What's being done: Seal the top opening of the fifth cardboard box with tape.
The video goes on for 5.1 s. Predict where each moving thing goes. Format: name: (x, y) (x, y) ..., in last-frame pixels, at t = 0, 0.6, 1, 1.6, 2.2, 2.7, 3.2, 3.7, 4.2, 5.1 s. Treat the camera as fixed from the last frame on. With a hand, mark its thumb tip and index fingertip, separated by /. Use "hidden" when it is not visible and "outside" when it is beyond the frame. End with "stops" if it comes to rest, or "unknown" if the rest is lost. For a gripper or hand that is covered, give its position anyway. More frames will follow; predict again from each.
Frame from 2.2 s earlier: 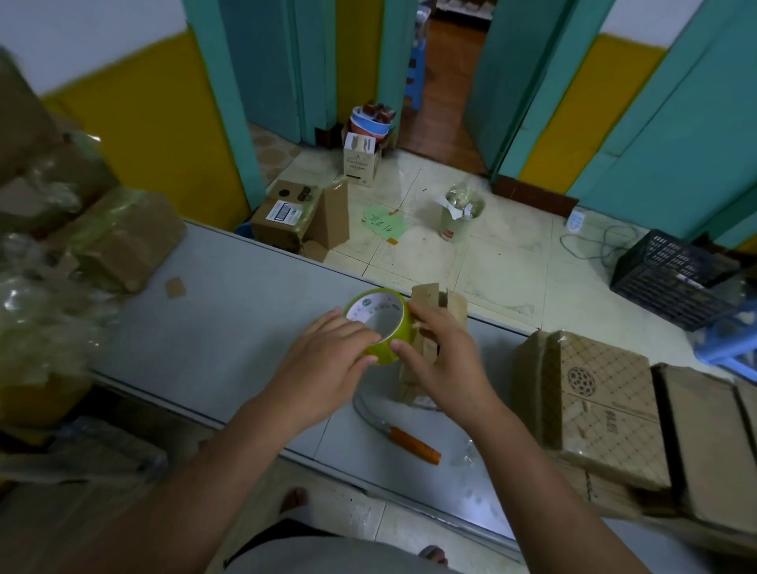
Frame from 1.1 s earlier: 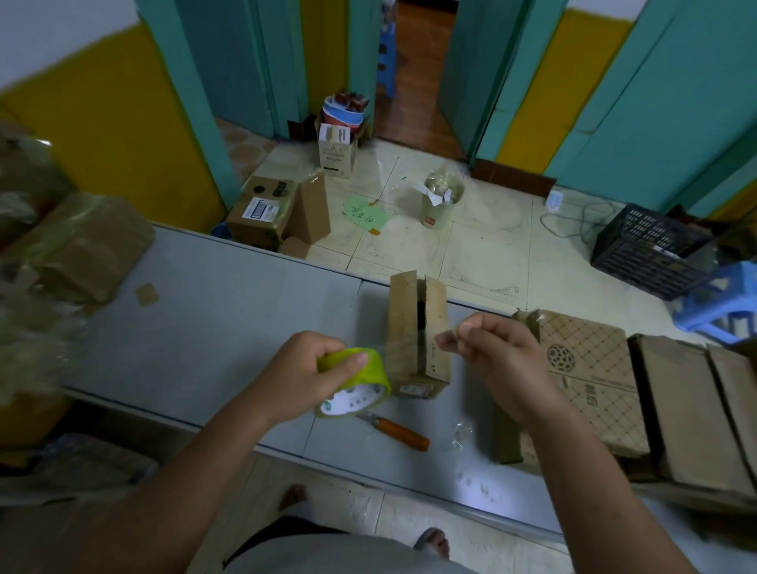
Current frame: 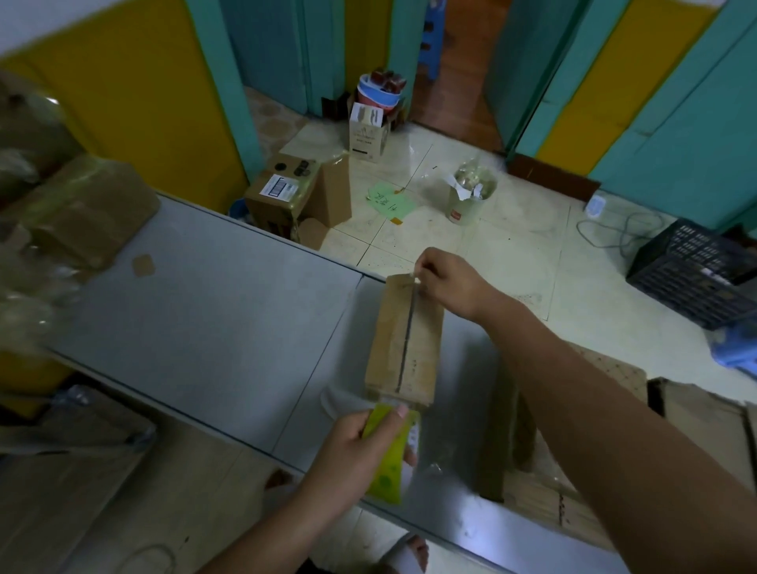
yellow-green tape roll: (392, 456) (403, 439) (406, 431) (406, 421) (410, 432) (401, 433) (394, 470) (388, 456) (368, 442) (354, 436)
small narrow cardboard box: (407, 341) (409, 340) (411, 339) (413, 338) (411, 342) (408, 346) (407, 350) (406, 350) (396, 350) (395, 353)
curved knife with orange handle: (329, 405) (329, 405) (329, 405) (329, 405) (329, 405) (329, 405) (329, 405) (329, 405) (329, 405) (436, 493)
left hand: (403, 409)/(411, 445) (415, 405)/(423, 418) (416, 388)/(428, 406) (422, 375)/(431, 395) (425, 393)/(431, 403) (416, 394)/(425, 405) (408, 421)/(413, 435) (402, 408)/(402, 435) (385, 403)/(383, 420) (365, 405)/(338, 374)
right hand: (425, 271)/(418, 278) (427, 271)/(419, 278) (429, 270)/(422, 277) (426, 273)/(424, 278) (424, 287)/(417, 278) (411, 299)/(411, 292) (408, 303)/(410, 295) (408, 304)/(411, 292) (443, 388)/(432, 403) (480, 506)/(487, 527)

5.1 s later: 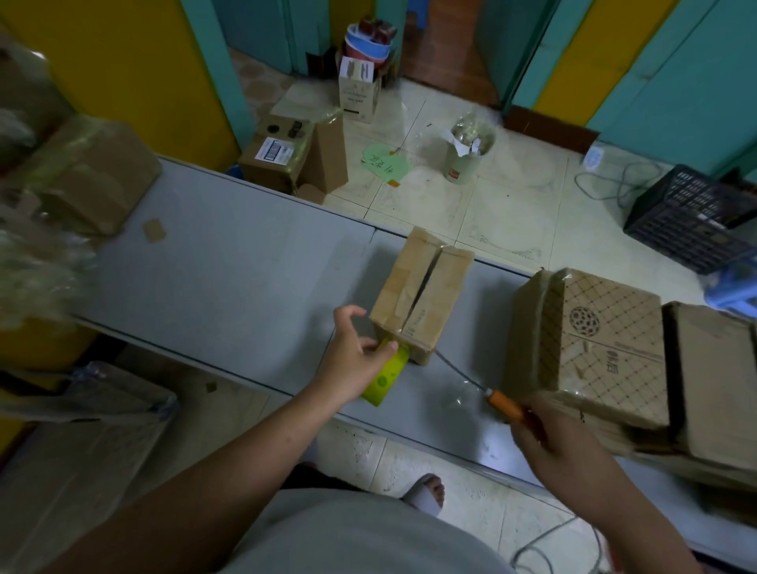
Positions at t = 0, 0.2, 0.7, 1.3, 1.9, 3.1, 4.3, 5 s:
yellow-green tape roll: (387, 374) (389, 379) (378, 385) (385, 386) (378, 390) (363, 385) (378, 350) (326, 338)
small narrow cardboard box: (422, 293) (434, 299) (442, 311) (442, 299) (441, 306) (449, 306) stops
curved knife with orange handle: (490, 394) (500, 393) (456, 387) (422, 289) (461, 313) (429, 403) (436, 395) (436, 395)
left hand: (395, 345)/(367, 318) (399, 350)/(389, 307) (397, 354)/(389, 299) (402, 348)/(398, 292) (394, 353)/(397, 296) (390, 355)/(406, 292) (397, 365)/(403, 276) (349, 314)/(305, 330)
right hand: (512, 422)/(520, 438) (512, 411)/(526, 435) (459, 398)/(460, 415) (431, 299)/(424, 305) (469, 325)/(461, 340) (438, 409)/(452, 421) (395, 359)/(394, 347) (493, 337)/(483, 339)

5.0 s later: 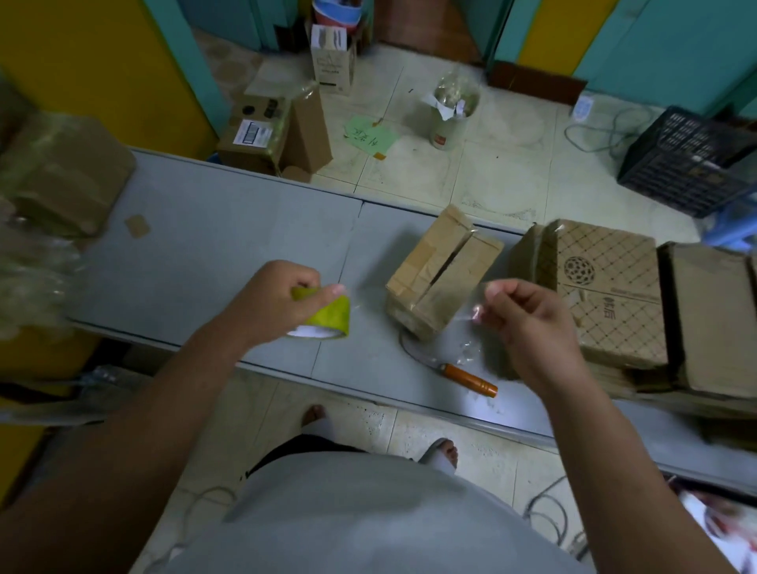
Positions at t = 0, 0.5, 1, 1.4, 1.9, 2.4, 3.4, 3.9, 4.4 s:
yellow-green tape roll: (321, 312) (340, 269) (346, 268) (368, 284) (364, 282) (363, 305) (332, 323) (336, 311) (332, 307)
small narrow cardboard box: (442, 272) (442, 272) (442, 272) (442, 272) (433, 265) (387, 245) stops
curved knife with orange handle: (446, 369) (446, 369) (446, 369) (446, 369) (446, 369) (446, 369) (393, 337) (387, 327) (423, 363)
left hand: (341, 286)/(299, 307) (369, 267)/(332, 261) (373, 271)/(340, 264) (383, 283)/(367, 279) (381, 281)/(418, 242) (381, 299)/(392, 244) (367, 322)/(387, 247) (369, 307)/(392, 244) (362, 308)/(392, 240)
right hand: (488, 294)/(477, 298) (478, 333)/(472, 334) (462, 341)/(452, 346) (440, 333)/(435, 336) (450, 324)/(441, 296) (454, 326)/(455, 308) (408, 357)/(411, 346) (397, 337)/(407, 362) (432, 375)/(436, 368)

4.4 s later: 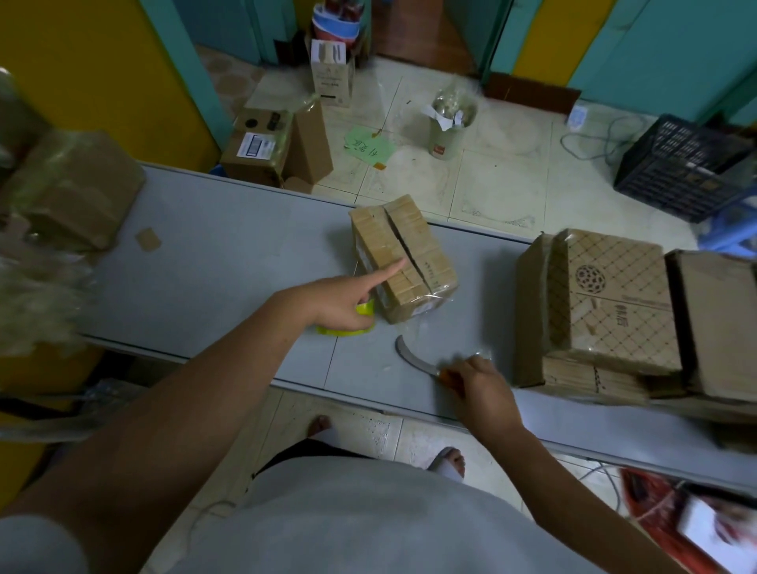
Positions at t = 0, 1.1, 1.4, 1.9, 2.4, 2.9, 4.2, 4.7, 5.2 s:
yellow-green tape roll: (349, 320) (305, 292) stops
curved knife with orange handle: (438, 373) (450, 387) stops
left hand: (377, 320)/(406, 252) (398, 298)/(399, 272) (397, 307)/(400, 291) (374, 310)/(375, 280) (363, 306)/(360, 304) (350, 299)/(355, 298) (358, 290)/(349, 275) stops
right hand: (446, 385)/(448, 377) (430, 294)/(430, 272) (421, 305)/(418, 285) (436, 308)/(439, 284) (427, 308)/(430, 309) (424, 326)/(424, 317) (417, 333)/(407, 299) (430, 328)/(421, 308) (417, 329)/(419, 330)

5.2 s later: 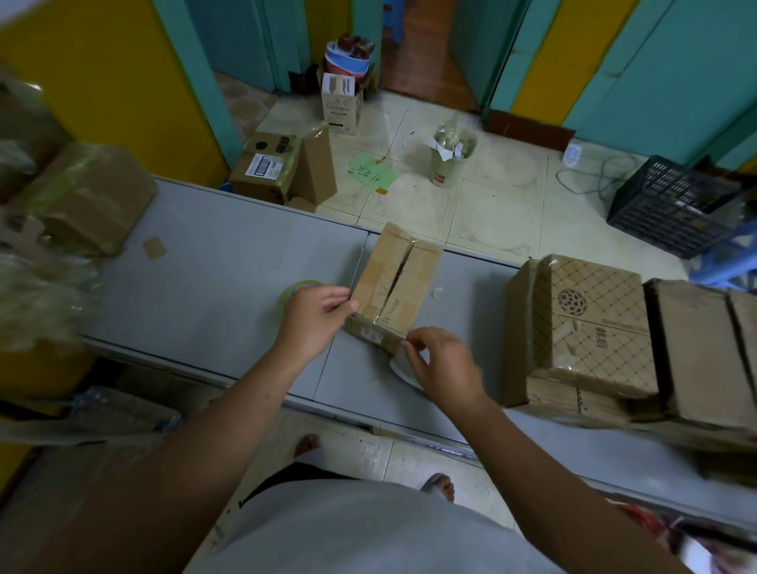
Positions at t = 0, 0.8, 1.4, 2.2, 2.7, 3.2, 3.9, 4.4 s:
small narrow cardboard box: (394, 286) (394, 285) (394, 284) (398, 288) (397, 287) (398, 287) (398, 288) (419, 254)
left hand: (350, 305)/(344, 293) (351, 305)/(344, 292) (350, 305)/(346, 293) (350, 303)/(346, 291) (349, 306)/(346, 295) (353, 306)/(353, 298) (370, 306)/(330, 290) (392, 237)/(378, 216)
right hand: (406, 343)/(408, 344) (413, 349)/(407, 347) (408, 350)/(409, 347) (416, 352)/(413, 346) (392, 349)/(391, 322) (388, 346)/(384, 326) (438, 259)/(456, 237) (445, 287)/(448, 278)

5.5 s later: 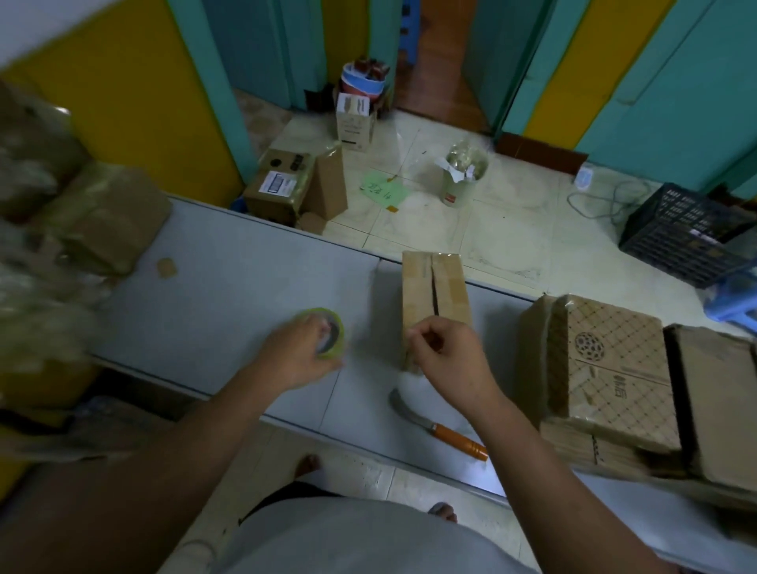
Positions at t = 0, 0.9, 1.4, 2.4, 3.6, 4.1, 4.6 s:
yellow-green tape roll: (319, 334) (379, 342) (357, 349) (388, 367) (393, 358) (374, 360) (390, 360)
small narrow cardboard box: (435, 302) (435, 302) (435, 302) (435, 302) (447, 318) stops
curved knife with orange handle: (434, 428) (434, 428) (434, 428) (434, 428) (444, 423) (426, 387) (416, 375)
left hand: (347, 363)/(325, 340) (367, 354)/(362, 345) (368, 314)/(315, 331) (399, 343)/(363, 350) (396, 336)/(425, 308) stops
right hand: (411, 330)/(407, 345) (409, 319)/(403, 318) (488, 329)/(475, 335) (480, 346)/(477, 363) (448, 433)/(447, 420) (426, 401)/(424, 398) (412, 376)/(412, 400)

